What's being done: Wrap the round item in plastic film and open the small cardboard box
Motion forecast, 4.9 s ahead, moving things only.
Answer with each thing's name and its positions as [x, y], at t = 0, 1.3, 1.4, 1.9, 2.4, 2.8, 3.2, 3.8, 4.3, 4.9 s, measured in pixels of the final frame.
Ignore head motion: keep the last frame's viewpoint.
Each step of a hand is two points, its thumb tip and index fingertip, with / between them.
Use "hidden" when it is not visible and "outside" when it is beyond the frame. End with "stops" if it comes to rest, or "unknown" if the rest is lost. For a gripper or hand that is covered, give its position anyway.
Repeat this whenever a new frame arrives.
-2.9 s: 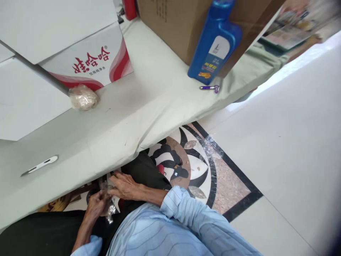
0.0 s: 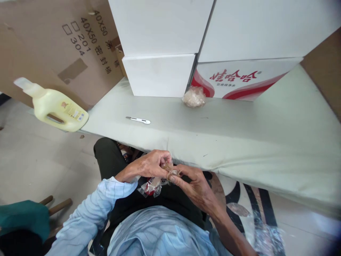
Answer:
round plastic-wrapped item: [194, 97] [200, 97] [199, 98] [188, 129] [187, 129] [187, 133] [188, 132] [184, 133] stops
crumpled clear plastic film: [163, 178] [238, 133] [239, 133] [238, 127] [191, 120] [189, 122] hidden hidden hidden hidden
left hand: [173, 179]/[168, 168] [207, 100]/[207, 90] [204, 104]/[204, 88] [192, 139]/[188, 117] [184, 114]/[189, 116] [184, 130]/[189, 123] [185, 134]/[192, 127] [180, 129]/[184, 129] [177, 124]/[181, 125] [182, 128]/[186, 125]
right hand: [170, 176]/[168, 176] [246, 130]/[237, 135] [250, 130]/[241, 134] [242, 124]/[236, 129] [191, 117]/[196, 127] [189, 122]/[185, 128] [191, 131]/[189, 120] [187, 140]/[193, 125] [187, 139]/[191, 125] [187, 140]/[190, 126]

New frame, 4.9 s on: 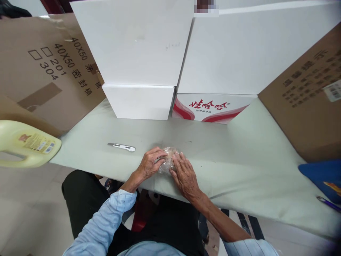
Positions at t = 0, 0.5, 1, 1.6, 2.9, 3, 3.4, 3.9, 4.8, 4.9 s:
left hand: [165, 158]/[169, 155] [164, 167]/[170, 163] [167, 178]/[167, 161] [164, 158]/[168, 156] [164, 170]/[163, 165] [165, 171]/[163, 166] [164, 165]/[163, 164] [166, 166]/[177, 156] [170, 171]/[177, 160] [170, 171]/[178, 159]

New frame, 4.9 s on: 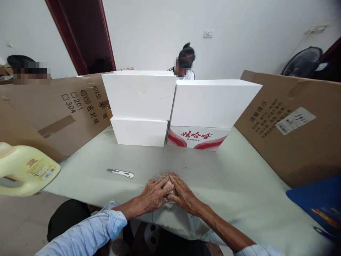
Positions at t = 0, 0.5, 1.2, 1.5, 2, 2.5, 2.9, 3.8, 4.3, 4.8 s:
round plastic-wrapped item: [168, 189] [168, 189] [168, 192] [168, 188] [169, 189] [171, 190] [169, 189] [164, 194] [166, 194] [173, 150]
left hand: [166, 199]/[173, 186] [166, 199]/[172, 184] [166, 198]/[172, 183] [166, 198]/[172, 184] [162, 195]/[168, 178] [162, 197]/[168, 183] [165, 202]/[170, 186] [163, 189]/[157, 183] [166, 189]/[168, 184] [156, 200]/[157, 190]
right hand: [168, 196]/[169, 174] [167, 194]/[169, 174] [166, 192]/[165, 176] [167, 191]/[167, 175] [177, 192]/[176, 177] [179, 199]/[179, 184] [176, 196]/[176, 182] [169, 183]/[168, 188] [164, 206]/[166, 185] [170, 155]/[178, 146]

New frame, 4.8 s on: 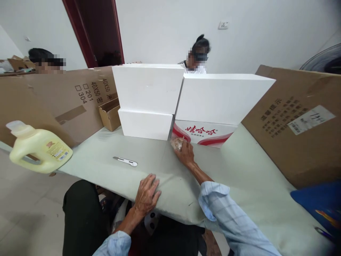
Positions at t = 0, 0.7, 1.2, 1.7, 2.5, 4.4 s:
round plastic-wrapped item: [177, 144] [174, 142] [173, 152] [178, 151] [177, 149] [176, 146]
left hand: [157, 188]/[159, 179] [157, 188]/[159, 183] [174, 158]/[172, 145] [179, 156]/[179, 145] [178, 155]/[179, 144] unknown
right hand: [174, 149]/[181, 141] [173, 144]/[179, 136] [178, 153]/[174, 149] [181, 153]/[179, 146] [177, 154]/[178, 144] [229, 120]/[224, 130]

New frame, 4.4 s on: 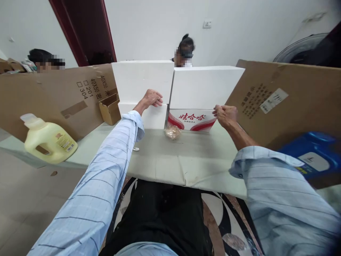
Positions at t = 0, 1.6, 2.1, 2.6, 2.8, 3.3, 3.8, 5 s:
white utility knife: [135, 149] [135, 149] [135, 149] [175, 154] [190, 154] [194, 155] hidden [191, 145]
small brown cardboard box: [110, 110] [110, 110] [110, 110] [110, 110] [105, 121] [128, 142] [161, 165] [157, 146]

